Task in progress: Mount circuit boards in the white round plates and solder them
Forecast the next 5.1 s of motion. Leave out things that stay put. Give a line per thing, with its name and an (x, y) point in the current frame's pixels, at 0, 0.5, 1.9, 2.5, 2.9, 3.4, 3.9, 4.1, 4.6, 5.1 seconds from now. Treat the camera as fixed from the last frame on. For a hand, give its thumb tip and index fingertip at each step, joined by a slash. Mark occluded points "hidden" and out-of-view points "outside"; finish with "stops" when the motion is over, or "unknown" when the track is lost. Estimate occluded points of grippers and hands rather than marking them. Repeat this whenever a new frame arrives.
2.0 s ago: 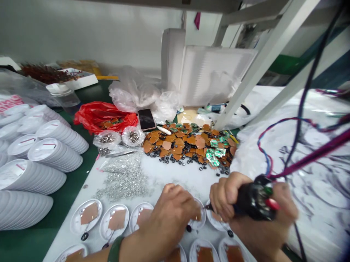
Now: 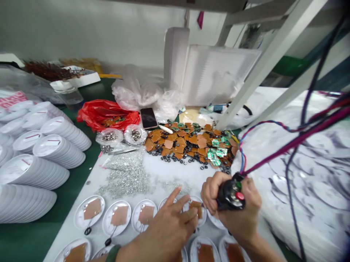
black corded electric screwdriver: (227, 196) (252, 190) (261, 205) (232, 208) (247, 197) (232, 186) (242, 187) (247, 189) (219, 190) (218, 191)
left hand: (198, 219)/(198, 218) (196, 219)/(197, 219) (201, 214)/(203, 220) (196, 220)/(197, 221) (196, 221)/(195, 221) (189, 203)/(192, 205) (192, 197)/(191, 204) (195, 199)/(197, 205) (199, 222)/(199, 216) (197, 225)/(199, 217)
right hand: (249, 174)/(216, 198) (281, 168)/(235, 192) (308, 177)/(249, 211) (253, 189)/(217, 214) (277, 177)/(227, 200) (264, 167)/(218, 187) (286, 160)/(237, 190) (289, 162)/(241, 193) (240, 168)/(207, 193) (238, 172)/(205, 198)

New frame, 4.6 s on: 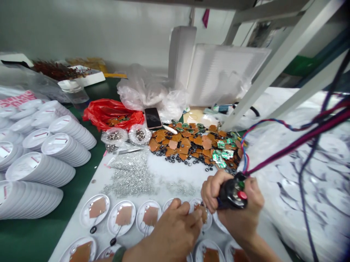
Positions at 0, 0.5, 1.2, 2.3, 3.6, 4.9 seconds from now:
black corded electric screwdriver: (230, 195) (229, 196) (231, 192) (243, 203) (197, 197) (206, 190)
left hand: (204, 226)/(204, 219) (203, 228)/(204, 220) (186, 204)/(189, 203) (183, 207)/(186, 210) (179, 218)/(181, 218) (176, 203)/(174, 207)
right hand: (253, 173)/(216, 197) (250, 177)/(214, 203) (263, 172)/(217, 195) (300, 176)/(233, 209) (212, 174)/(185, 202) (233, 161)/(195, 195)

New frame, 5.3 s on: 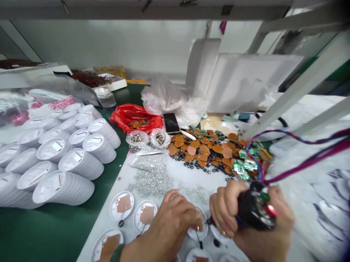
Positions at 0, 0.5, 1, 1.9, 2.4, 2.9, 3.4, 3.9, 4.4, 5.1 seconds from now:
black corded electric screwdriver: (249, 209) (231, 221) (217, 192) (239, 197) (245, 203) (246, 205) (215, 202) (222, 203) (225, 209) (244, 208)
left hand: (198, 222)/(203, 228) (199, 227)/(201, 233) (199, 228)/(201, 228) (197, 216)/(192, 215) (195, 215)/(195, 217) (196, 217)/(199, 226) (198, 232)/(198, 229) (200, 241)/(199, 236) (189, 220)/(191, 218) (199, 224)/(201, 221)
right hand: (272, 185)/(235, 216) (245, 202)/(215, 231) (244, 173)/(210, 193) (272, 173)/(231, 202) (285, 180)/(235, 208) (280, 178)/(233, 209) (233, 184)/(202, 208) (244, 182)/(210, 210) (253, 185)/(212, 215) (276, 182)/(230, 212)

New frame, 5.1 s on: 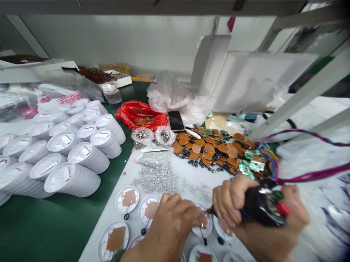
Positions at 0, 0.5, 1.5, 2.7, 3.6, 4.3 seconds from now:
black corded electric screwdriver: (256, 205) (225, 200) (221, 188) (225, 203) (197, 202) (226, 195)
left hand: (205, 221)/(206, 218) (204, 226)/(201, 225) (189, 205)/(190, 199) (184, 217)/(186, 222) (178, 222)/(180, 222) (179, 214)/(184, 213)
right hand: (291, 181)/(240, 208) (237, 180)/(208, 205) (255, 165)/(212, 191) (257, 175)/(216, 210) (213, 178)/(187, 210) (262, 171)/(214, 199)

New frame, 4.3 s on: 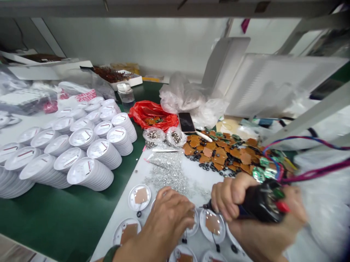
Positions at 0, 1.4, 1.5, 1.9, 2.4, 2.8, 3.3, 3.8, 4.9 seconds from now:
black corded electric screwdriver: (255, 203) (246, 211) (247, 212) (254, 217) (259, 221) (252, 220) (242, 216) (219, 216) (239, 196)
left hand: (192, 217)/(197, 216) (200, 219)/(192, 225) (199, 219)/(194, 228) (201, 226)/(194, 226) (200, 225)/(196, 229) (202, 228)/(196, 233) (197, 241)/(197, 227) (189, 233)/(195, 227) (181, 198)/(187, 194)
right hand: (297, 181)/(241, 206) (286, 187)/(233, 216) (287, 186)/(234, 218) (288, 192)/(238, 222) (301, 198)/(245, 225) (292, 192)/(241, 230) (274, 189)/(230, 223) (235, 195)/(204, 222) (265, 175)/(225, 197)

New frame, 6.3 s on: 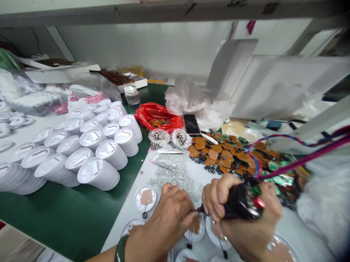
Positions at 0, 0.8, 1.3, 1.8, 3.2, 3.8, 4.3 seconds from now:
black corded electric screwdriver: (237, 202) (251, 202) (251, 211) (215, 201) (238, 189) (228, 189) (241, 194)
left hand: (196, 211)/(198, 216) (201, 222)/(194, 219) (198, 219)/(200, 228) (194, 240)/(194, 230) (187, 204)/(195, 199) (190, 201)/(196, 204) (202, 207)/(200, 207)
right hand: (267, 177)/(224, 205) (284, 177)/(241, 206) (296, 186)/(240, 218) (232, 179)/(203, 203) (260, 169)/(226, 189) (243, 169)/(213, 191) (276, 170)/(229, 197)

